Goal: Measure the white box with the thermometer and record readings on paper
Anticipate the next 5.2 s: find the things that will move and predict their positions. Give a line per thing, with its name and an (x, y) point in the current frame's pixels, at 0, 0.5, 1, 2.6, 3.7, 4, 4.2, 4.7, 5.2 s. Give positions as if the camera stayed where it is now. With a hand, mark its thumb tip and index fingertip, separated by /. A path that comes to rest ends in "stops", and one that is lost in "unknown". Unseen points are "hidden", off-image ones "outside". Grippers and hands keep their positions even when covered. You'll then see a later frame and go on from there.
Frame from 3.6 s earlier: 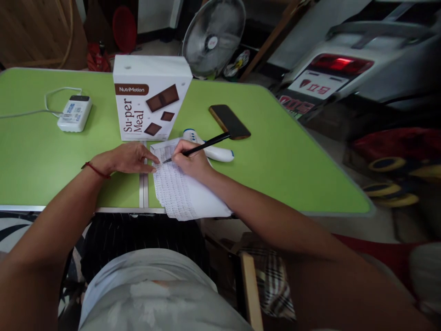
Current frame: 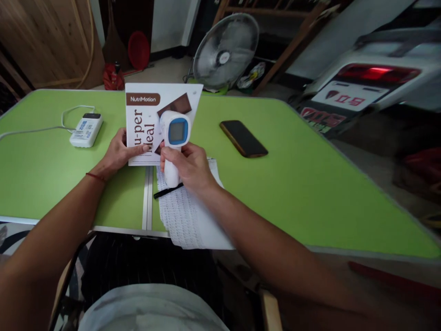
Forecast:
black pen: (168, 190) (168, 190) (168, 190) (168, 190) (226, 174) (204, 178) (200, 181) stops
white and blue infrared thermometer: (174, 145) (174, 148) (174, 148) (210, 155) (216, 159) stops
white paper with handwriting: (191, 208) (191, 208) (191, 208) (191, 208) (198, 203) (197, 204) (198, 207) (196, 208) (195, 210)
right hand: (159, 147)/(162, 152) (158, 151)/(159, 153) (159, 152)/(159, 153) (207, 162)/(199, 158) (198, 155)/(192, 155) (180, 173)/(179, 166) (177, 179)/(176, 167) stops

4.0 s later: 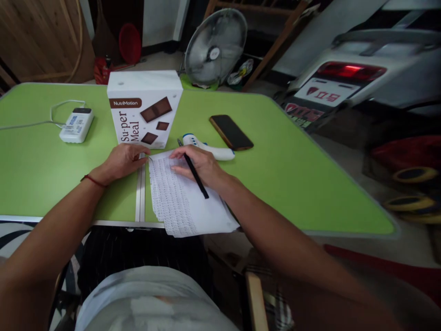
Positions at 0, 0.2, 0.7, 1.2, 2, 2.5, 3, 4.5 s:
black pen: (194, 171) (190, 174) (187, 175) (189, 176) (189, 172) (195, 176) (222, 198) (201, 157)
left hand: (146, 160)/(151, 158) (146, 158)/(149, 159) (146, 160)/(149, 159) (147, 159)/(150, 159) (149, 165)/(152, 159) (158, 173)/(157, 161) (166, 185)/(166, 159) (162, 185)/(162, 163)
right hand: (172, 168)/(171, 161) (169, 174)/(168, 162) (169, 173)/(167, 163) (170, 174)/(167, 163) (169, 173)/(167, 162) (175, 164)/(170, 156) (198, 193)/(213, 180) (171, 161)/(171, 160)

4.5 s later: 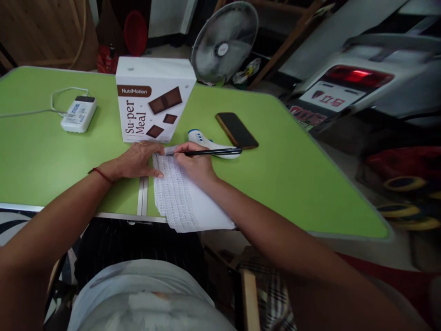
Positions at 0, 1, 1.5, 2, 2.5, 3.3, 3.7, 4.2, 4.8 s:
left hand: (163, 179)/(163, 157) (157, 176)/(161, 166) stops

